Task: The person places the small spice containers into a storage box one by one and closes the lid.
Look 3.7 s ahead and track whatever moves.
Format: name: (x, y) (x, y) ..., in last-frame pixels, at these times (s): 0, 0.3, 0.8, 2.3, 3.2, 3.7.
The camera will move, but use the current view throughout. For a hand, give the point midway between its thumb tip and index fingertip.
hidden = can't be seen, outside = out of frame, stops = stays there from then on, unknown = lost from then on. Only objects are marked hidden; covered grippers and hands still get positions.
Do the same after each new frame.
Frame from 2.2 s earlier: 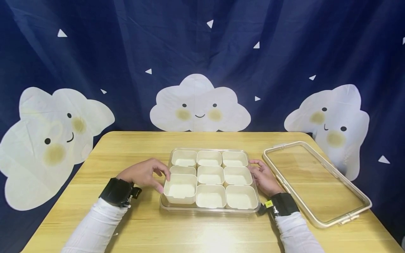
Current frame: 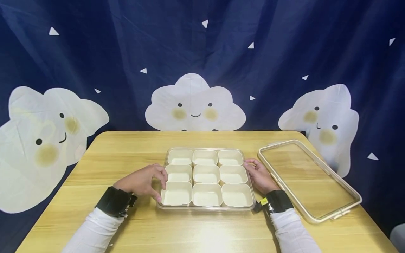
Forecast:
left hand: (160, 199) (160, 199) (166, 194) (256, 145) (292, 194) (296, 196)
right hand: (244, 163) (244, 163) (245, 163) (334, 169) (344, 180) (340, 182)

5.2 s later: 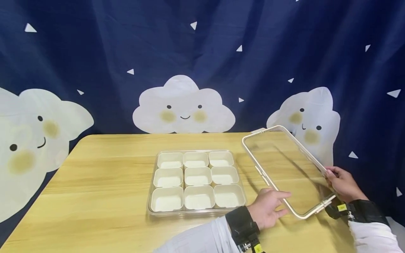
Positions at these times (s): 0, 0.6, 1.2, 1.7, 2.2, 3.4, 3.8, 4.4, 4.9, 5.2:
clear lid with cream rim: (290, 170) (268, 164) (244, 163) (230, 167) (216, 181) (203, 170) (201, 169) (199, 173) (200, 178) (200, 179)
left hand: (283, 194) (258, 194) (233, 198) (190, 187) (157, 166) (151, 165) (151, 167) (151, 170) (148, 175) (148, 178)
right hand: (327, 171) (302, 156) (278, 149) (264, 147) (247, 151) (248, 145) (243, 155) (239, 160) (239, 163) (240, 164)

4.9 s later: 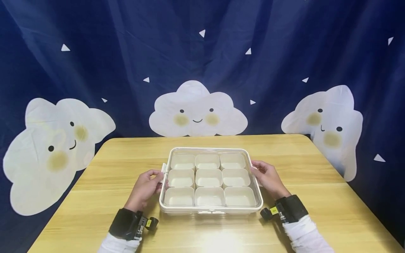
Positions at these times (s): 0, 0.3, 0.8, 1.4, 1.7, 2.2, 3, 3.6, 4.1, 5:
right hand: (250, 165) (251, 166) (250, 168) (251, 171) (250, 171) (248, 171) (248, 169) (239, 167) (201, 209) (201, 209)

